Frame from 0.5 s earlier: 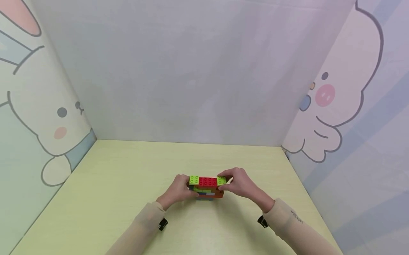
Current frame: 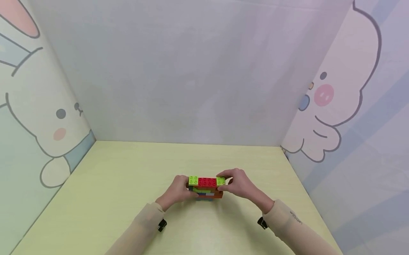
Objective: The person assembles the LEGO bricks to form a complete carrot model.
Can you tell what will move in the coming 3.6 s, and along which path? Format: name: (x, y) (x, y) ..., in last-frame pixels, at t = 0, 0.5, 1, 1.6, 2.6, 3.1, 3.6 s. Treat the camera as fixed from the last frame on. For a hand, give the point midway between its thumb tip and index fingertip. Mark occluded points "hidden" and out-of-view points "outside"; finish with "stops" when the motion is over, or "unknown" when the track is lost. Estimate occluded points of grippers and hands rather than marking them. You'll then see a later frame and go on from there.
multicolored LEGO carrot model: (206, 189) (206, 189) (206, 190) (206, 189) (202, 178) stops
left hand: (198, 193) (198, 193) (198, 193) (197, 194) (191, 180) stops
right hand: (217, 185) (216, 193) (215, 193) (214, 193) (212, 180) (212, 180) (210, 182)

